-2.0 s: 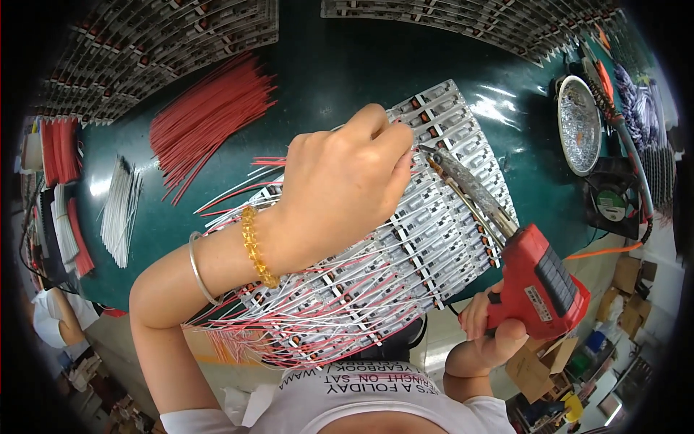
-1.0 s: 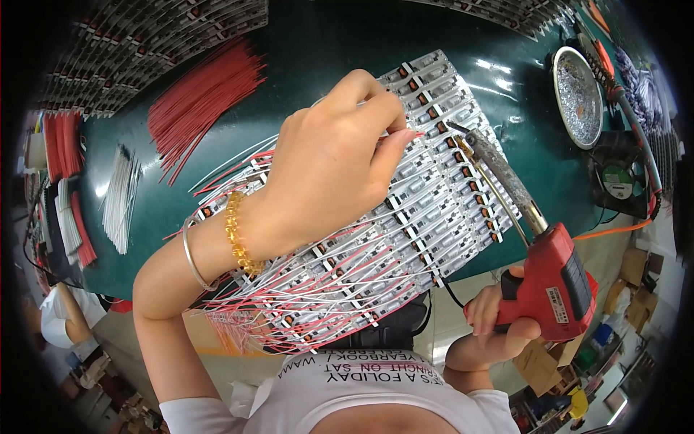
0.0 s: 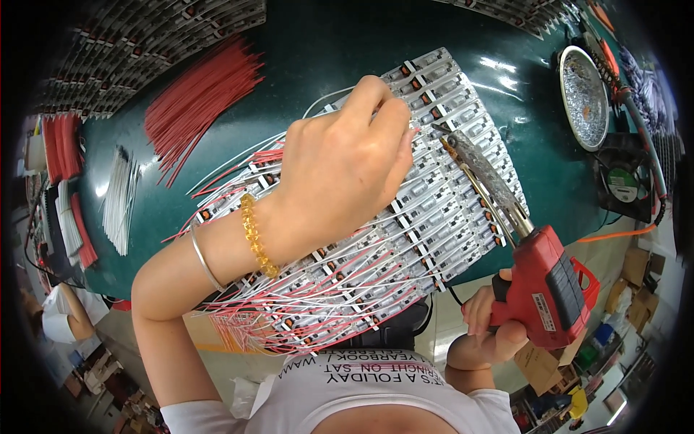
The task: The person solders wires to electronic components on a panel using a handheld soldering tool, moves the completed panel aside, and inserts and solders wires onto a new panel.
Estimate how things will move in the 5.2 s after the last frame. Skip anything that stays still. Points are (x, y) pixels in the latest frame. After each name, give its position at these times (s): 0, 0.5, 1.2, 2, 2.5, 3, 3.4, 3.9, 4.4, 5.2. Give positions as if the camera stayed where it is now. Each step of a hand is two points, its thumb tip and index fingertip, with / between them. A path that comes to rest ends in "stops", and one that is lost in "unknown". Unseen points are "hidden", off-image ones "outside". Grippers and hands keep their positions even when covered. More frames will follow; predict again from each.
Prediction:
red soldering gun: (540, 267) (549, 274) (539, 275) (539, 283) (534, 285) (533, 287) (546, 282) (550, 286) (554, 287) (529, 296)
small bunch of red wires: (268, 156) (272, 156) (281, 158) (290, 160) (289, 160) (293, 159) hidden hidden hidden hidden
small bunch of red wires: hidden hidden hidden hidden hidden hidden hidden hidden (310, 142) (411, 189)
right hand: (518, 337)/(505, 260) (530, 342)/(508, 263) (522, 341)/(505, 268) (524, 350)/(504, 279) (510, 351)/(500, 279) (502, 352)/(504, 285) (526, 351)/(511, 273) (532, 346)/(515, 274) (535, 349)/(518, 279) (506, 357)/(494, 294)

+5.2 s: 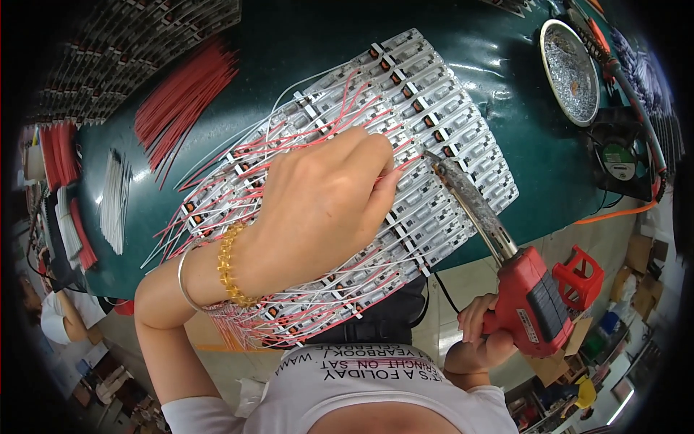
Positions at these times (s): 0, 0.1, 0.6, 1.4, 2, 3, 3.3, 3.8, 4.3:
red soldering gun: (525, 282) (529, 287) (524, 284) (619, 257) (536, 296) (548, 299) (550, 305) (529, 303) (538, 302)
small bunch of red wires: (388, 171) (388, 172) (391, 169) (354, 165) hidden (375, 195) (405, 202) hidden hidden
left hand: (383, 176)/(370, 174) (383, 176)/(370, 174) (381, 173)/(371, 173) (379, 151)/(370, 153) (404, 182)/(394, 188) (386, 204)/(384, 203) (403, 202)/(397, 195) (412, 193)/(409, 192) (411, 191)/(410, 187)
right hand: (502, 347)/(488, 281) (504, 353)/(492, 284) (504, 348)/(492, 275) (600, 306)/(587, 235) (518, 358)/(499, 289) (525, 371)/(510, 284) (526, 371)/(510, 294) (511, 362)/(490, 301) (518, 362)/(501, 289)

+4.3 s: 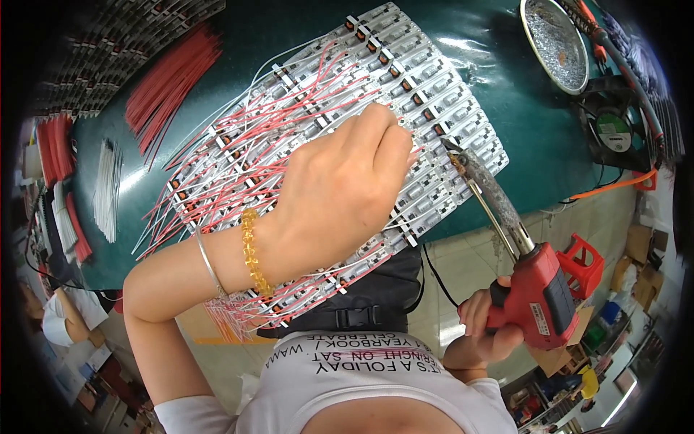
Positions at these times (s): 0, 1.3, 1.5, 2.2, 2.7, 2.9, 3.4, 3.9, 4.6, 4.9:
red soldering gun: (538, 278) (532, 298) (534, 293) (540, 271) (545, 288) (544, 304) (540, 304) (535, 304) (522, 311) (530, 319)
small bunch of red wires: hidden hidden hidden hidden (360, 166) (419, 181) (426, 180) (428, 182) (435, 198) (436, 199)
left hand: (394, 159)/(391, 153) (403, 177)/(410, 173) (403, 173)/(408, 170) (194, 76)/(191, 73) (362, 170)/(350, 161) (408, 186)/(410, 184) (408, 187)/(408, 186) (412, 184)/(413, 186) (420, 208)/(414, 211) (420, 204)/(415, 216)
right hand: (519, 344)/(497, 266) (515, 353)/(500, 285) (513, 353)/(500, 279) (525, 322)/(509, 260) (525, 347)/(508, 276) (523, 362)/(509, 289) unknown

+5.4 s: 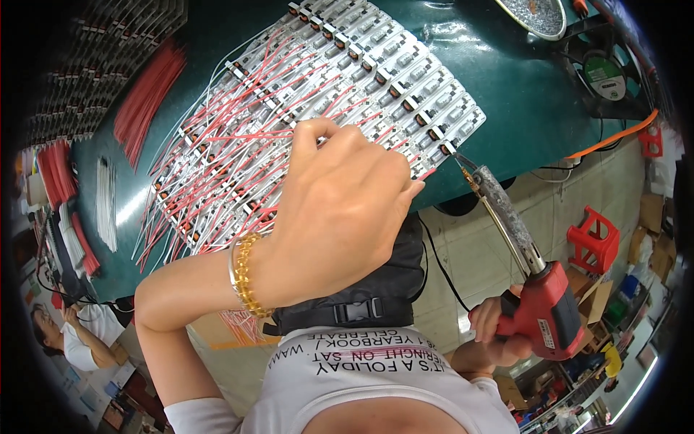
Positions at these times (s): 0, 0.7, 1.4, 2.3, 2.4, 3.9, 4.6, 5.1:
red soldering gun: (547, 294) (540, 296) (564, 250) (592, 233) (588, 228) (559, 203) (602, 263) (458, 181)
white circuit board panel: (314, 132) (314, 132) (314, 132) (179, 322) (189, 335) (193, 309) stops
white circuit board panel: hidden hidden hidden hidden hidden hidden (285, 148) (334, 107)
left hand: (400, 186)/(395, 193) (402, 184)/(397, 197) (168, 80)/(157, 82) (145, 342)/(140, 332) (162, 355)/(158, 348) unknown
right hand: (528, 358)/(514, 278) (524, 361)/(507, 285) (554, 302)/(530, 241) (585, 263)/(529, 273) (584, 261)/(528, 272) (534, 238)/(528, 196) (565, 271)/(576, 227) (431, 194)/(467, 177)

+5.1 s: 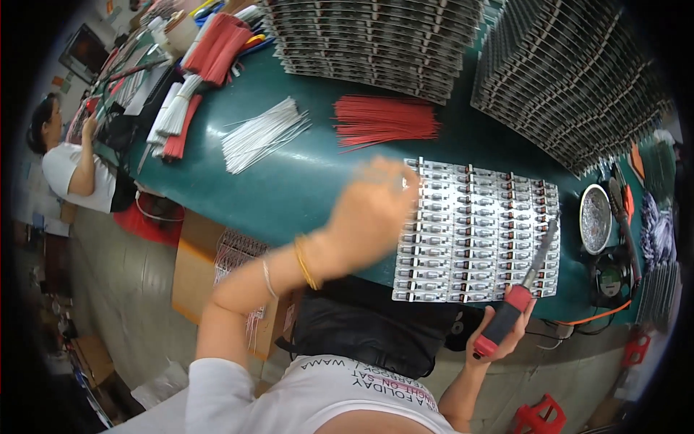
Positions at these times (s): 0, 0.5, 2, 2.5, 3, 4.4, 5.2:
red soldering gun: (513, 306) (531, 293) (495, 303) (500, 306) (497, 312) (498, 320) (500, 348)
white circuit board panel: (477, 232) (498, 238) stops
small bunch of red wires: hidden hidden (395, 200) (395, 200) hidden (388, 213) (403, 220)
left hand: (411, 209)/(421, 189) (391, 134)/(401, 124) (403, 203)/(389, 204) (403, 203)/(389, 203) unknown
right hand: (494, 308)/(519, 305) (512, 302)/(541, 295) (468, 341)/(461, 319) (465, 350)/(467, 311) (460, 351)/(460, 316) (465, 354)/(466, 314) (474, 390)/(473, 333)

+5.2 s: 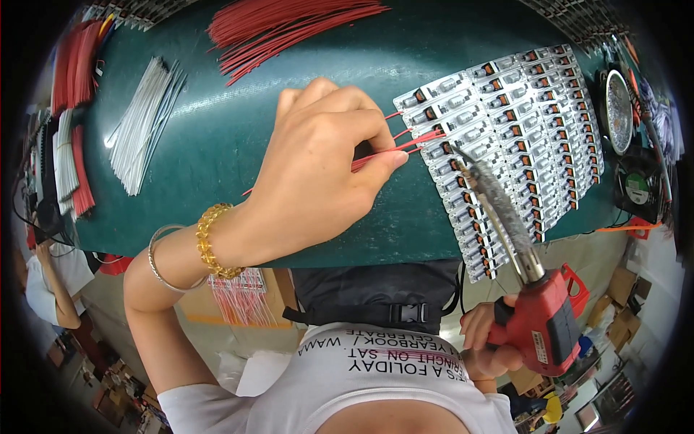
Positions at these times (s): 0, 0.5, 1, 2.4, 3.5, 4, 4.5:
red soldering gun: (541, 304) (531, 305) (526, 295) (645, 239) (532, 309) (532, 309) (540, 312)
small bunch of red wires: (374, 158) (377, 160) (375, 158) (331, 108) (400, 170) stops
left hand: (382, 157)/(373, 152) (381, 156)/(369, 157) (383, 154)/(369, 155) (343, 119)/(336, 120) (396, 170)/(387, 180) stops
right hand: (516, 368)/(505, 278) (491, 368)/(481, 296) (490, 369)/(485, 284) (630, 241)/(627, 221) (485, 374)/(482, 306) (481, 381)/(478, 311) (499, 374)/(493, 289)

